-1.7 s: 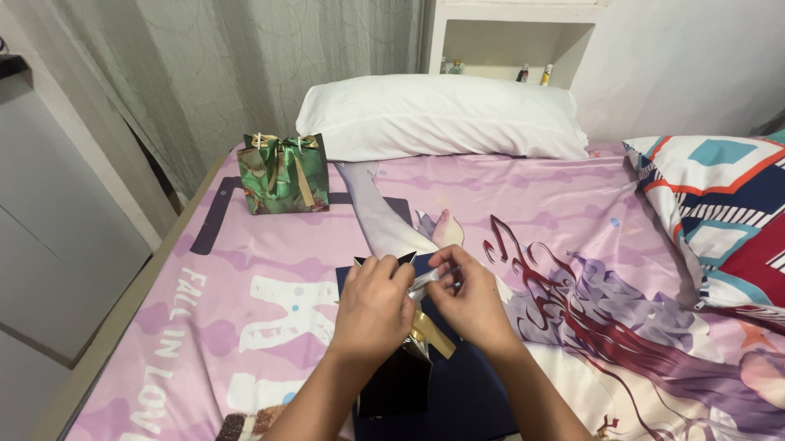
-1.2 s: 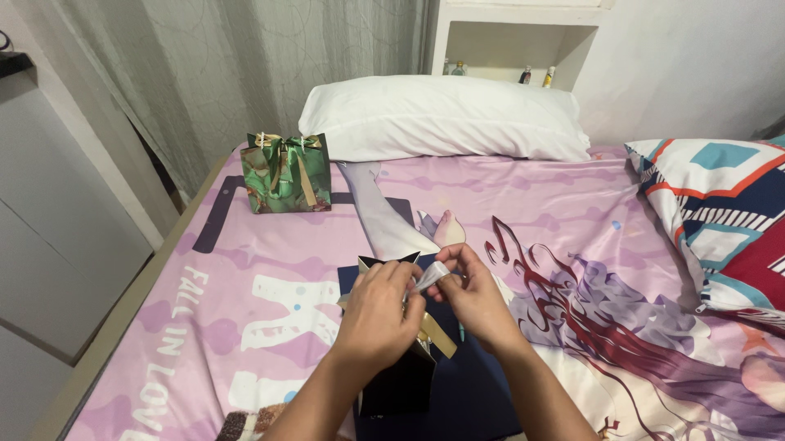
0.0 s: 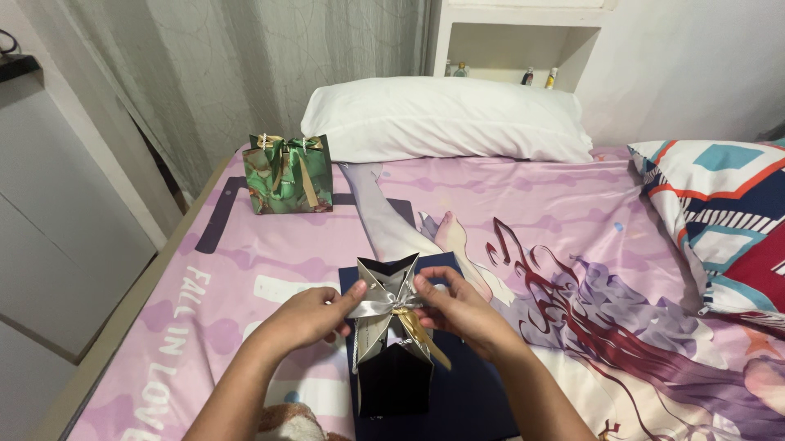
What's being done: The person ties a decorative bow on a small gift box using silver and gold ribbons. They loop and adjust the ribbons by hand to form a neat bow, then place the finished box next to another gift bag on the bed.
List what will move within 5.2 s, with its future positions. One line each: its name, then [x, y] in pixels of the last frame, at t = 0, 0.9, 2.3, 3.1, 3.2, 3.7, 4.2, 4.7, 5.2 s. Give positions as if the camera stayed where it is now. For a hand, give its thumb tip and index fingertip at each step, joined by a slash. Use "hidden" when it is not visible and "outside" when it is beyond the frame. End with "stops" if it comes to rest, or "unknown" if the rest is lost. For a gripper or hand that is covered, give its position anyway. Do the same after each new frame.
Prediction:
gold ribbon: [416, 326] [416, 326] [408, 310] [403, 309] stops
left hand: [362, 289]/[341, 323] [360, 317]/[357, 310] [373, 283]/[384, 285] [354, 279]/[351, 298] [353, 278]/[353, 297] [355, 291]/[354, 295] [351, 292]/[354, 294] [342, 302]/[352, 290] [349, 300]/[354, 295]
right hand: [419, 280]/[418, 281] [425, 302]/[424, 278] [428, 303]/[428, 316] [426, 315]/[440, 330] [425, 316]/[441, 329] [429, 310]/[433, 319] [430, 321]/[429, 311] [428, 324]/[426, 319] [411, 335]/[409, 320]

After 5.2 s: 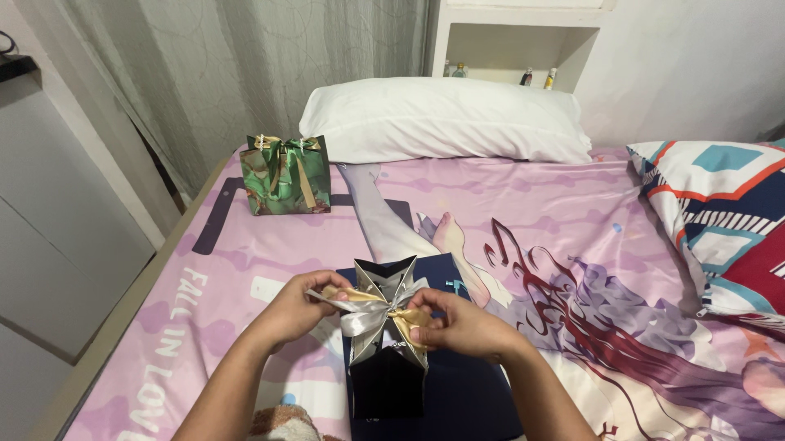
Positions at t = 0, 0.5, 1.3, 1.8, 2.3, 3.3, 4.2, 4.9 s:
left hand: [348, 301]/[354, 295] [350, 295]/[350, 298] [342, 293]/[346, 285] [328, 310]/[335, 292] [318, 307]/[323, 292] [349, 270]/[345, 271] [250, 239]/[227, 220] [387, 324]/[362, 339]
right hand: [410, 336]/[408, 320] [421, 313]/[424, 309] [434, 315]/[428, 312] [463, 313]/[459, 310] [460, 315]/[454, 312] [423, 308]/[422, 305] [411, 311]/[406, 289] [403, 312]/[408, 308]

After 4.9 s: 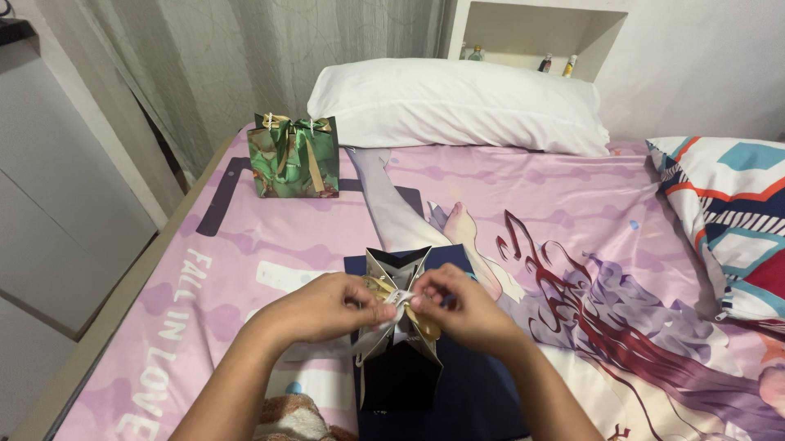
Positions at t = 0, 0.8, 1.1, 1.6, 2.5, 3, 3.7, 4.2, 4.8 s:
silver ribbon: [399, 300] [407, 299] [387, 313] [387, 313] [387, 313] [383, 314] [385, 314] [382, 319] [374, 318]
gold ribbon: [417, 318] [414, 311] [405, 307] [406, 307] [405, 307] [384, 297] [387, 302] [394, 303] [406, 309]
left hand: [393, 316]/[366, 330] [388, 311]/[378, 305] [380, 302]/[373, 296] [367, 297]/[367, 294] [383, 275]/[381, 277] [386, 264]/[382, 271] [400, 304]/[391, 296] [376, 305]/[376, 295] [387, 305]/[383, 300]
right hand: [409, 304]/[415, 299] [453, 301]/[451, 291] [418, 318]/[425, 320] [433, 311]/[438, 316] [414, 292]/[409, 291] [405, 307]/[398, 287] [404, 297]/[402, 290] [411, 301]/[411, 307] [418, 289]/[421, 280]

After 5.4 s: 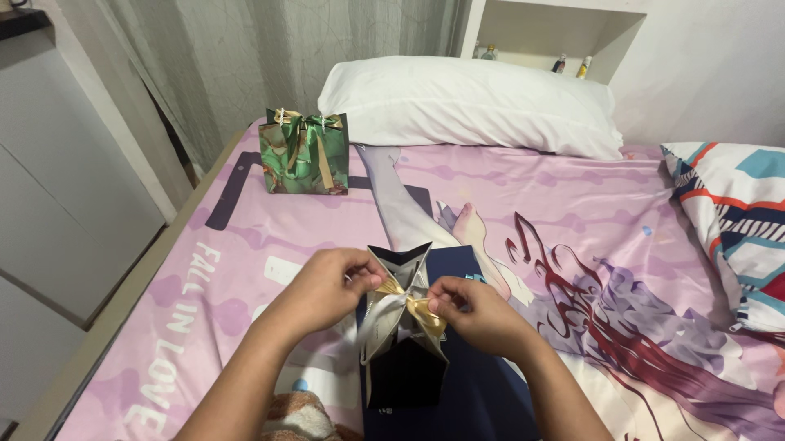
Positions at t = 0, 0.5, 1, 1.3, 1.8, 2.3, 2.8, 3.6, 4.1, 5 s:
silver ribbon: [392, 309] [392, 309] [392, 309] [392, 309] [383, 298] [372, 317] [372, 317] [372, 317] [400, 302] [393, 309]
gold ribbon: [412, 303] [411, 303] [397, 290] [389, 283] [395, 289] [396, 283] [398, 287] [402, 296] stops
left hand: [378, 278]/[381, 278] [388, 255]/[395, 257] [358, 234]/[369, 234] [347, 238]/[351, 235] [382, 289]/[381, 270] [371, 267]/[370, 265] [367, 260]/[367, 254] [395, 287]/[395, 281] [397, 283]/[403, 281] [396, 282]/[393, 272]
right hand: [427, 306]/[432, 309] [402, 328]/[418, 286] [410, 326]/[408, 299] [406, 325]/[415, 307] [400, 306]/[404, 305] [419, 285]/[419, 303] [421, 303]/[419, 305] [410, 290]/[401, 285] [407, 296]/[412, 292] [405, 289]/[405, 290]

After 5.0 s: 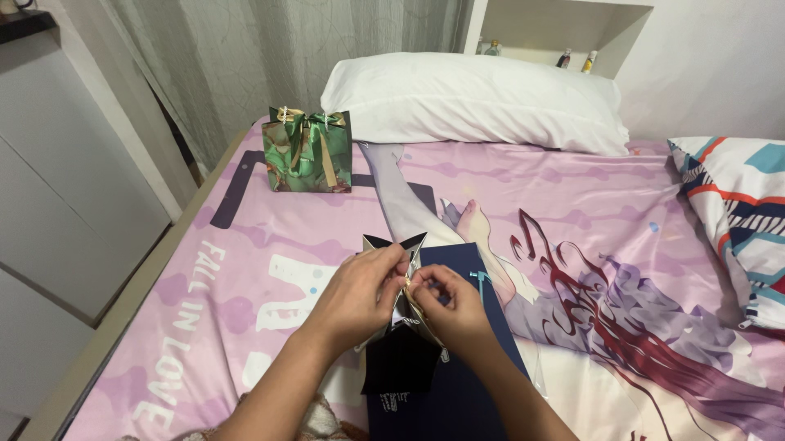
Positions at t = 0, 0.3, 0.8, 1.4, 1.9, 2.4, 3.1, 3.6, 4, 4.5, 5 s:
silver ribbon: [397, 306] [395, 307] [404, 297] [402, 300] [386, 312] [386, 312] [386, 312] [386, 312] [381, 273] [400, 285] [411, 277]
left hand: [401, 279]/[397, 270] [400, 278]/[391, 271] [402, 276]/[390, 272] [401, 278]/[402, 273] [396, 279]/[392, 278] [402, 281]/[397, 275] [404, 269]/[397, 285] [343, 222]/[354, 260] [392, 270]/[391, 264] [371, 306]/[368, 312] [406, 282]/[404, 272]
right hand: [409, 286]/[410, 287] [413, 284]/[410, 290] [410, 289]/[411, 280] [415, 284]/[413, 287] [426, 280]/[421, 284] [419, 285]/[418, 286] [425, 293]/[431, 298] [500, 258]/[501, 250] [436, 277]/[421, 274] [435, 275]/[420, 279] [425, 280]/[422, 274]

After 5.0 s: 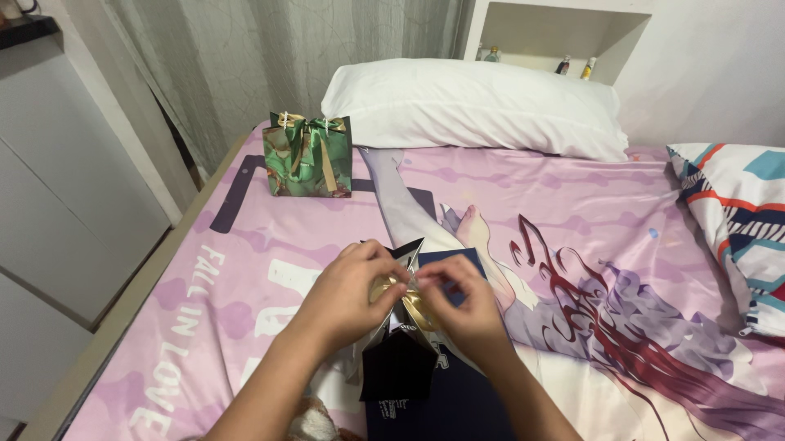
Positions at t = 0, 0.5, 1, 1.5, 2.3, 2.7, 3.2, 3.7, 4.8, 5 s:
silver ribbon: [408, 284] [397, 295] [401, 298] [406, 296] [405, 296] [405, 296] [404, 295] [403, 294] stops
gold ribbon: [410, 301] [403, 303] [398, 309] hidden hidden hidden hidden [401, 303] [420, 319] [420, 319]
left hand: [403, 290]/[401, 279] [391, 288]/[387, 288] [396, 291]/[389, 294] [404, 289]/[402, 292] [400, 293]/[398, 288] [399, 293]/[395, 293] [402, 294]/[395, 296] [396, 291]/[392, 295] [396, 287]/[395, 283] [396, 285]/[397, 276]
right hand: [423, 287]/[420, 281] [403, 302]/[404, 294] [405, 300]/[409, 292] [411, 297]/[414, 294] [410, 298]/[412, 293] [409, 303]/[412, 295] [409, 303]/[411, 300] [413, 302]/[416, 300] [414, 293]/[411, 293] [408, 301]/[410, 290]

